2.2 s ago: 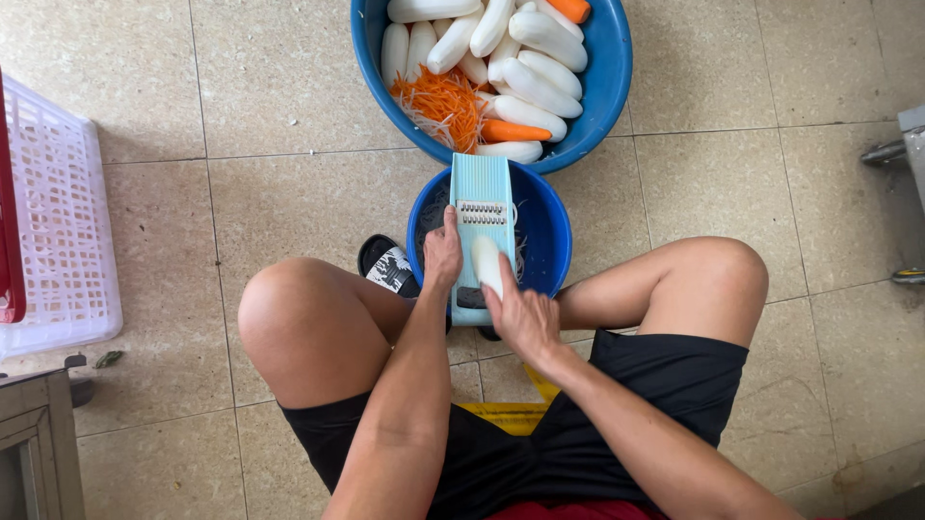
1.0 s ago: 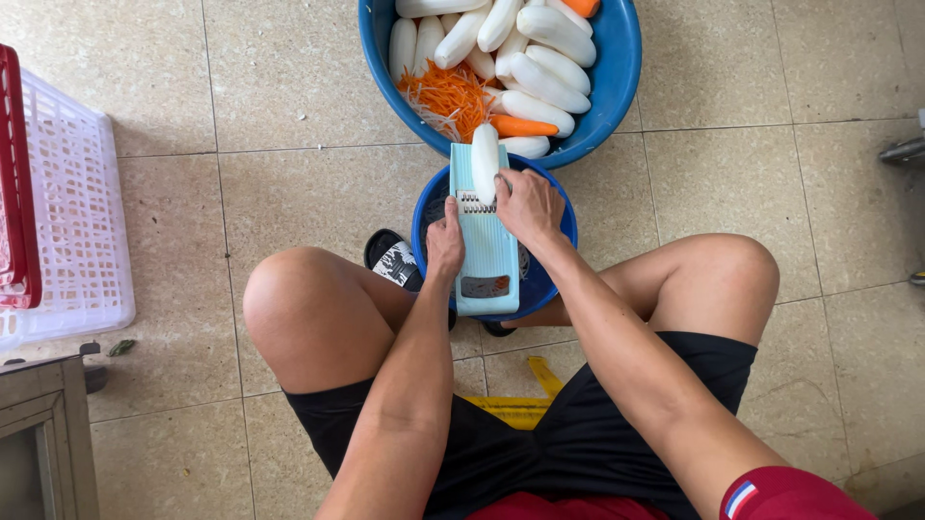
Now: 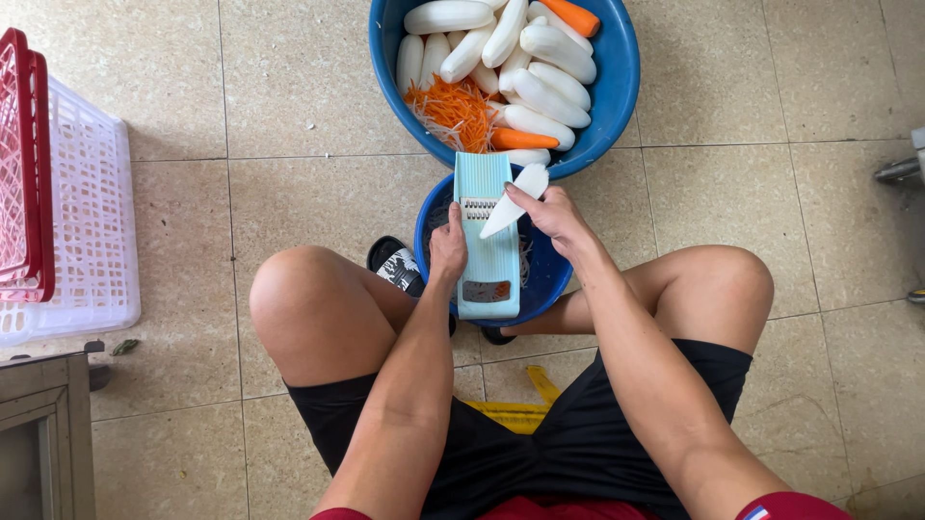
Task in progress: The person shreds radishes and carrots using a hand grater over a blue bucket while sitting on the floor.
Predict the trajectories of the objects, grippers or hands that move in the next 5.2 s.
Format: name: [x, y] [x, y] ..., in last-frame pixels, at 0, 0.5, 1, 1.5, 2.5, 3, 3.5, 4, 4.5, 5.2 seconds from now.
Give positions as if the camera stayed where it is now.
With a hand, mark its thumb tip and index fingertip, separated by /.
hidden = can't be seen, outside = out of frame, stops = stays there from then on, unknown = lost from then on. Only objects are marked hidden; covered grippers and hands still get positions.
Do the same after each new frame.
peeled white radish: [515, 201] [511, 246] [494, 240] [497, 157] [492, 202] [493, 214] [494, 207] [495, 228] [494, 234] [499, 244]
right hand: [508, 190]/[508, 198] [510, 257]/[514, 222] [493, 253]/[500, 223] [491, 167]/[501, 146] [491, 206]/[494, 194] [495, 215]/[498, 201] [495, 208]/[497, 197] [494, 218]/[497, 211] [492, 226]/[497, 229] [500, 252]/[507, 243]

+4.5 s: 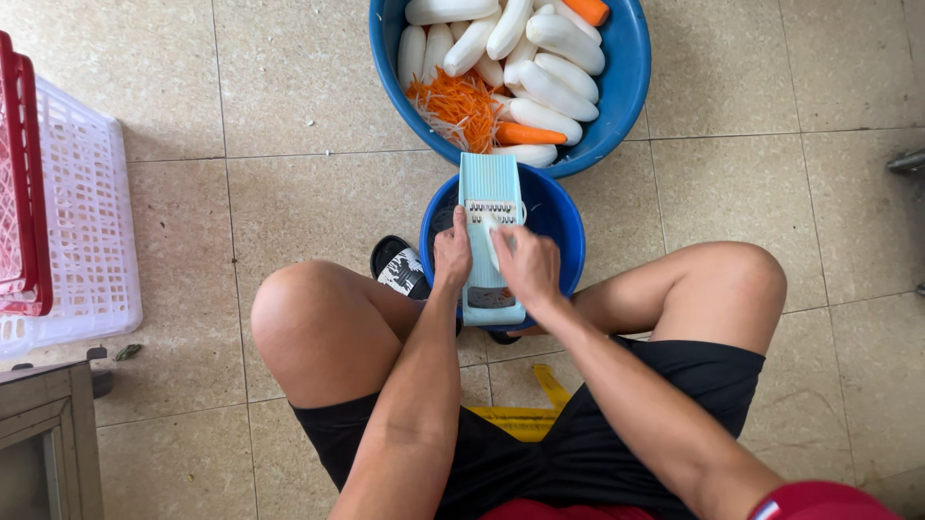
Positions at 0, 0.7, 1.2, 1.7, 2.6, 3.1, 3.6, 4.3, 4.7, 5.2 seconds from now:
peeled white radish: [497, 240] [503, 250] [502, 229] [499, 233] [491, 154] [491, 151] [491, 150] [507, 246] [499, 157] [498, 168]
right hand: [495, 232]/[500, 234] [504, 259]/[511, 248] [503, 234]/[513, 228] [498, 237]/[508, 233] [490, 166]/[496, 168] [489, 156]/[494, 158] [495, 156]/[500, 162] [504, 246]/[510, 248] [502, 164]/[505, 164] [494, 164]/[496, 173]

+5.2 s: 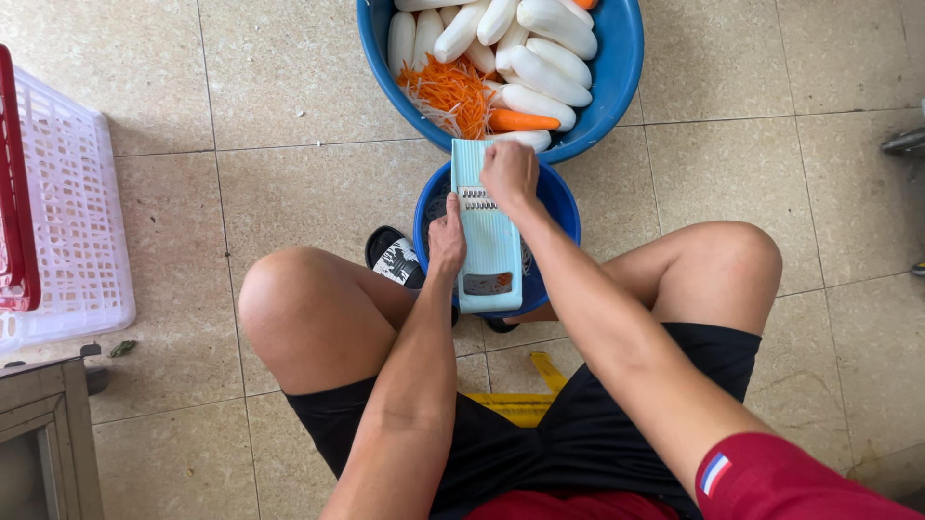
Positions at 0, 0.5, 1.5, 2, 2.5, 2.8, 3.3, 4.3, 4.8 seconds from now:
light blue hand grater: [486, 225] [488, 223] [488, 227] [468, 215] [449, 198] [470, 203] [484, 214] stops
peeled white radish: [490, 150] [503, 233] [497, 153] hidden hidden hidden hidden hidden hidden
peeled orange carrot: [523, 121] [523, 121] [523, 121] [523, 121] [523, 121] [523, 121] [522, 114] [499, 226] [500, 231]
left hand: [452, 193]/[465, 219] [455, 191]/[468, 217] [454, 195]/[467, 220] [444, 183]/[452, 193] [424, 173]/[444, 175] [436, 174]/[448, 184] [449, 183]/[460, 218] [455, 192]/[463, 218] [456, 186]/[466, 216]
right hand: [486, 146]/[489, 156] [501, 233]/[499, 229] [494, 154]/[494, 157] [543, 193]/[537, 184] [490, 262]/[467, 246] [522, 248]/[508, 217] [537, 125]/[541, 112] [505, 254]/[521, 218] [499, 269]/[524, 222]

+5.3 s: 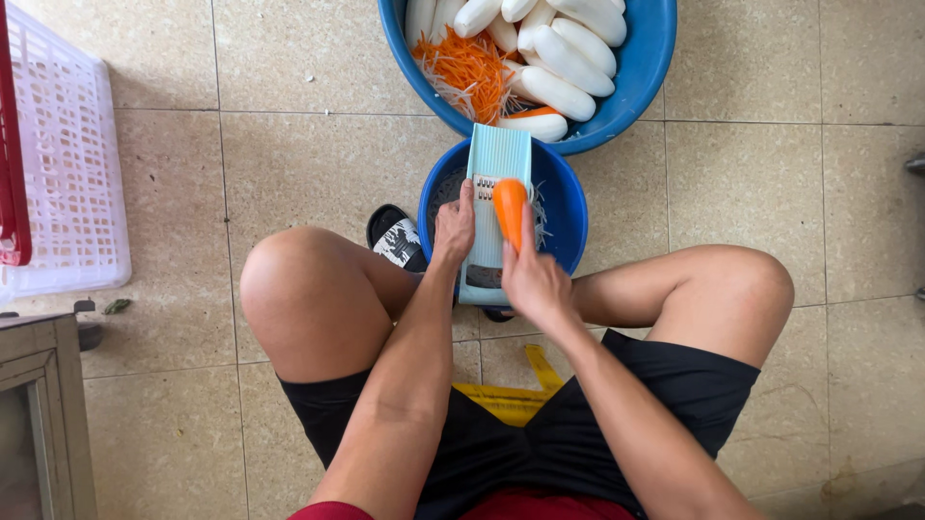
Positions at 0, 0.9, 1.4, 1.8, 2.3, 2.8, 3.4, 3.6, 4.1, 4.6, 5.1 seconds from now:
peeled orange carrot: [512, 214] [506, 237] [504, 224] [506, 241] [506, 245] [506, 246] [505, 190] [512, 129] stops
right hand: [508, 247]/[535, 205] [504, 271]/[528, 222] [504, 260]/[528, 215] [508, 272]/[527, 225] [513, 267]/[532, 224] [510, 267]/[528, 223] [506, 216]/[527, 173] [509, 146]/[528, 108] [513, 159]/[532, 125] [510, 156]/[529, 120] [509, 148]/[528, 112]

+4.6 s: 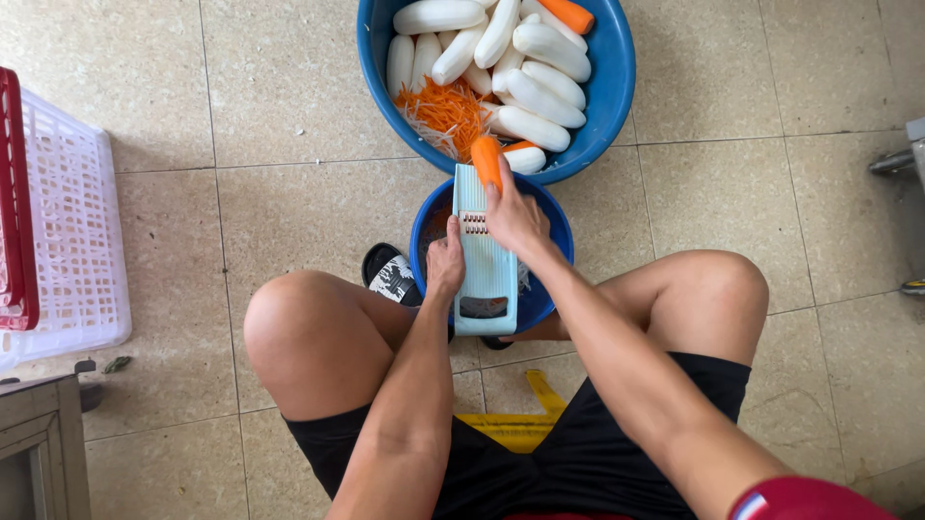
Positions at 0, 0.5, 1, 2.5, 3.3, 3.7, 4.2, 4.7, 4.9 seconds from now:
peeled orange carrot: [488, 168] [487, 164] [488, 169] [490, 170] [492, 234] [498, 282] [499, 271] [507, 186] [506, 252]
right hand: [488, 183]/[504, 148] [487, 176]/[503, 141] [490, 186]/[506, 152] [492, 183]/[506, 152] [490, 258]/[507, 215] [503, 298]/[512, 259] [506, 291]/[513, 254] [505, 197]/[523, 170] [504, 271]/[519, 237]

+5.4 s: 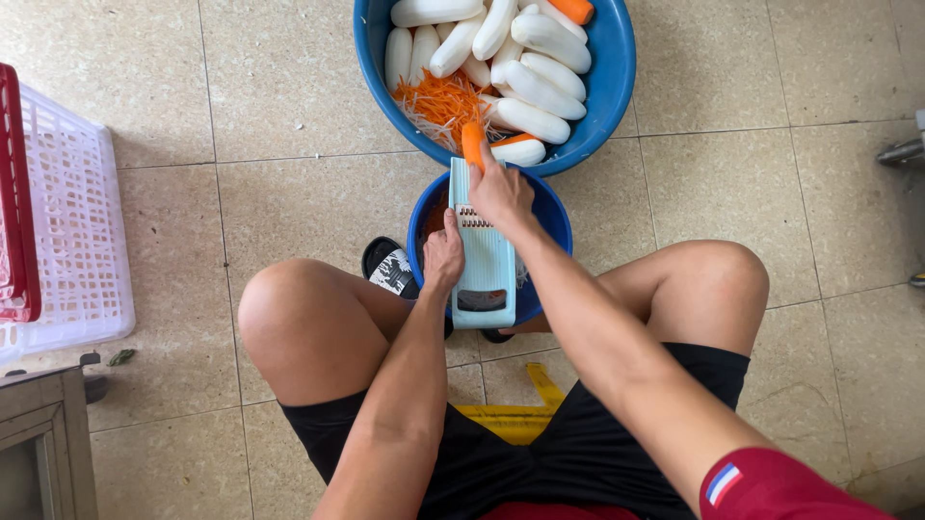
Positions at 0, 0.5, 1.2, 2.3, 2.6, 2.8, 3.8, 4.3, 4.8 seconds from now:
peeled orange carrot: [476, 150] [479, 161] [490, 223] [477, 152] [485, 241] [475, 150] [474, 151] [475, 170] [478, 155]
right hand: [474, 172]/[484, 141] [476, 177]/[487, 149] [491, 242]/[495, 211] [479, 174]/[491, 144] [488, 261]/[499, 227] [474, 172]/[486, 138] [473, 174]/[483, 144] [474, 191]/[484, 161] [479, 176]/[489, 143]

